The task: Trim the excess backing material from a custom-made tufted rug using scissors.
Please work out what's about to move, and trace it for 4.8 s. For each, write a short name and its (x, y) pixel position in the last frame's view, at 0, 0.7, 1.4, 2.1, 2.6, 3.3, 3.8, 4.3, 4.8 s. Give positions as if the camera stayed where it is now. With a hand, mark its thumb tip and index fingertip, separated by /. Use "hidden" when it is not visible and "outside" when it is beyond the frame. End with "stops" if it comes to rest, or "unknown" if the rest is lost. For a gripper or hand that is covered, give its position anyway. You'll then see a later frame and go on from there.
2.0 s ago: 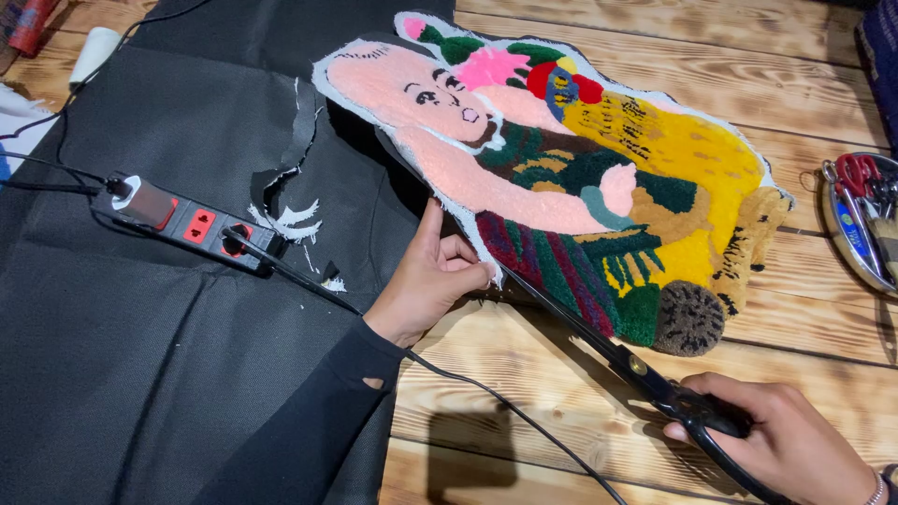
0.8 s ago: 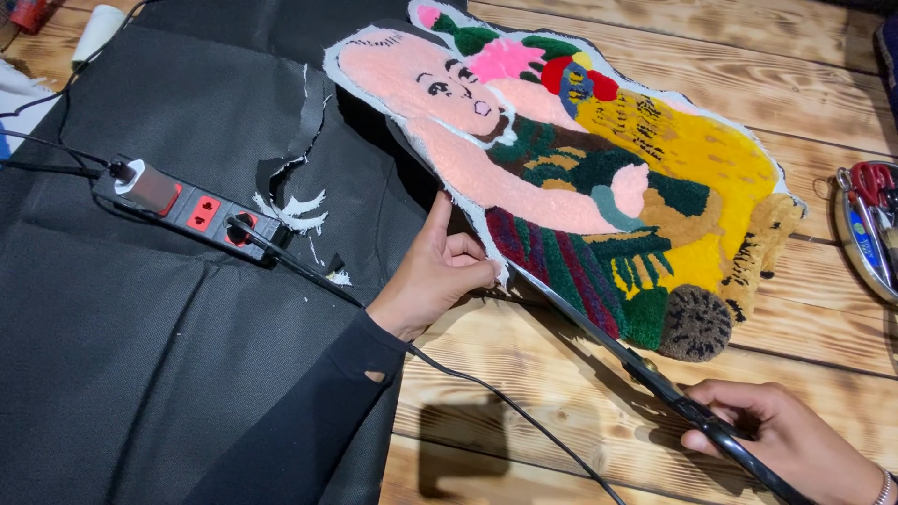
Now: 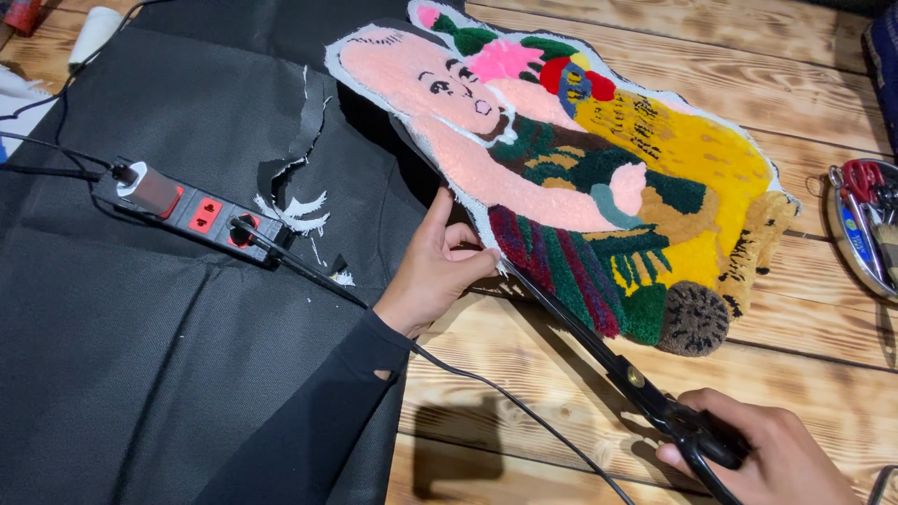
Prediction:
large black tailor's scissors: (631, 377) (625, 386) (615, 393) (608, 391) (607, 385) (608, 384) (607, 391) (609, 395) (599, 389)
right hand: (658, 452)/(677, 418) (646, 462)/(665, 432) (639, 474)/(658, 446) (628, 471)/(652, 450) (634, 467)/(644, 442) (630, 459)/(640, 436) (637, 474)/(653, 448) (636, 484)/(651, 462) (623, 472)/(636, 449)

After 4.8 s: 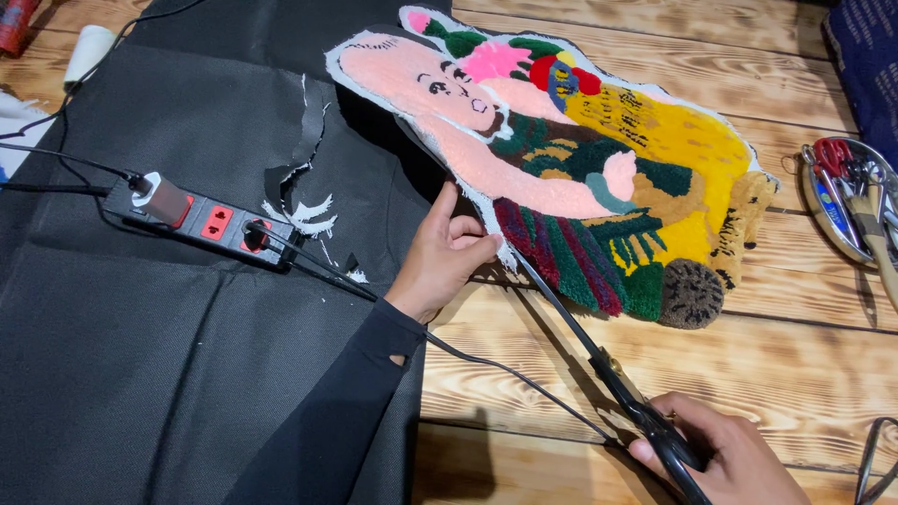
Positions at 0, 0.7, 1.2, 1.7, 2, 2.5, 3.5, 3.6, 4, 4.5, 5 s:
left hand: (501, 240)/(474, 167) (497, 239)/(475, 167) (498, 242)/(479, 173) (500, 240)/(469, 164) (500, 238)/(477, 168) (500, 241)/(474, 167) (499, 227)/(480, 174) (499, 226)/(482, 176) (501, 226)/(477, 173) (497, 228)/(457, 178) (498, 230)/(478, 179)
right hand: (636, 446)/(646, 424) (631, 456)/(645, 427) (620, 446)/(633, 425) (613, 440)/(629, 429) (615, 446)/(631, 421) (622, 439)/(640, 416) (607, 441)/(627, 415) (605, 441)/(626, 416) (605, 440)/(625, 421) (610, 436)/(638, 416) (617, 433)/(638, 414)

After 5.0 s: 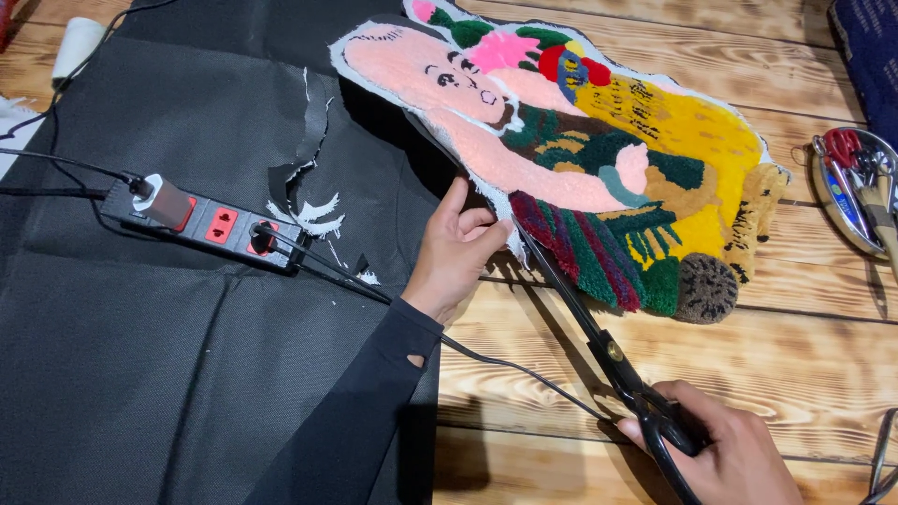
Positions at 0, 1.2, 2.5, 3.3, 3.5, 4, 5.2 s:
colorful tufted rug: (574, 156) (575, 157) (582, 159) (585, 157) (587, 159) stops
large black tailor's scissors: (612, 352) (610, 353) (601, 365) (597, 365) (597, 362) (598, 363) (605, 365)
left hand: (510, 225)/(487, 173) (507, 212)/(495, 174) (519, 224)/(509, 190) (521, 223)/(508, 204) (522, 224)/(512, 198) (527, 225)/(517, 197) (526, 220)/(514, 186)
right hand: (630, 425)/(650, 406) (626, 424)/(648, 409) (610, 442)/(630, 425) (603, 444)/(624, 433) (606, 444)/(615, 432) (602, 442)/(612, 438) (622, 454)/(634, 453)

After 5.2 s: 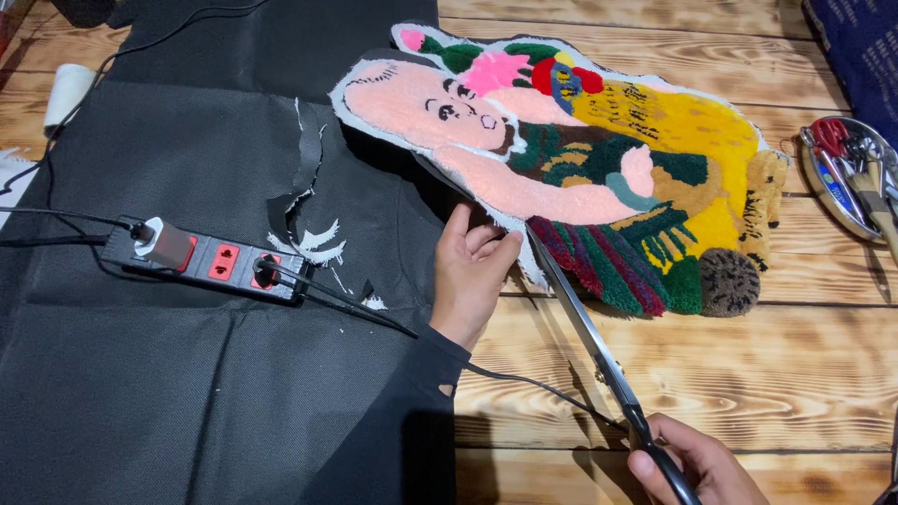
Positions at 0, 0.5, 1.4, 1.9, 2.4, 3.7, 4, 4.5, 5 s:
colorful tufted rug: (579, 166) (582, 166) (581, 168) (579, 167) (576, 168) (581, 169) (582, 166) (560, 168) (592, 131)
large black tailor's scissors: (609, 369) (615, 370) (621, 364) (709, 337) (713, 314) (708, 316) (731, 277) (788, 237) (772, 341)
left hand: (519, 234)/(504, 201) (517, 231)/(498, 213) (515, 232)/(497, 210) (506, 236)/(486, 209) (502, 242)/(488, 220) (500, 233)/(489, 232) (461, 160)/(479, 172) (439, 188)/(440, 173) (568, 201)/(568, 199)
right hand: (633, 458)/(644, 456) (640, 464)/(650, 458) (652, 459)/(675, 435) (766, 409)/(767, 373) (804, 378)/(793, 373) (802, 378)/(779, 379) (798, 343)/(783, 352) (817, 298)/(793, 327) (823, 430)/(793, 442)

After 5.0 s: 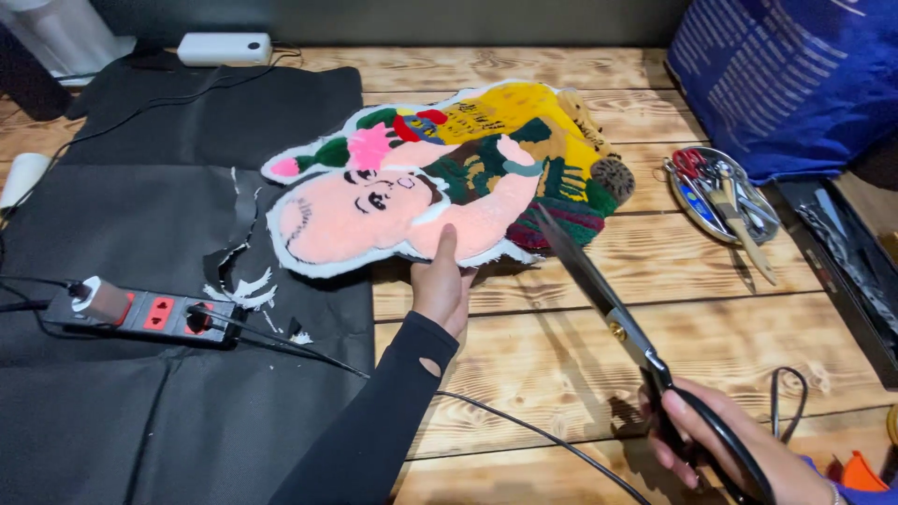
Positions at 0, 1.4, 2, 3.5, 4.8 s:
colorful tufted rug: (463, 171) (505, 180) (507, 176) (486, 156) (450, 156)
large black tailor's scissors: (626, 330) (596, 349) (594, 343) (595, 372) (590, 369)
left hand: (450, 230)/(458, 229) (523, 240)/(541, 237) (524, 239)/(542, 237) (441, 180)/(476, 170) (429, 227)/(443, 212)
right hand: (666, 399)/(653, 416) (603, 396)/(576, 433) (594, 394)/(575, 430) (643, 430)/(654, 405) (394, 250)/(389, 242)

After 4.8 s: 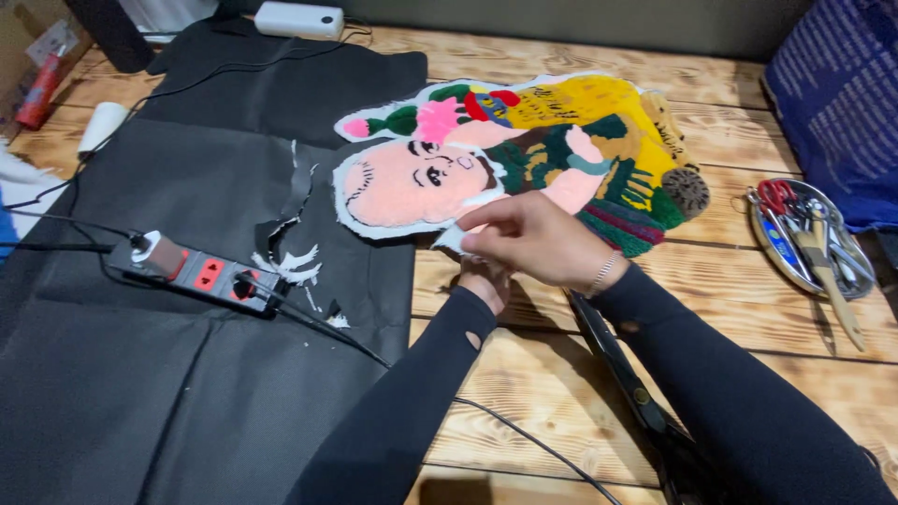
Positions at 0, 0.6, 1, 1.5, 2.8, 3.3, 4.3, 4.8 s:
colorful tufted rug: (530, 159) (534, 160) (547, 172) (549, 174) (577, 91) (571, 96) (569, 112) (572, 122)
left hand: (497, 227)/(513, 215) (512, 222)/(508, 216) (522, 219)/(523, 218) (526, 212)/(528, 213) (564, 31)/outside (561, 38)/(537, 4) (555, 64)/(530, 27) (517, 85)/(485, 52)
right hand: (469, 245)/(462, 236) (542, 206)/(530, 202) (694, 284)/(700, 291) (638, 350)/(655, 318) (680, 85)/(669, 109) (681, 61)/(666, 107) (668, 113)/(664, 130) (671, 111)/(672, 142)

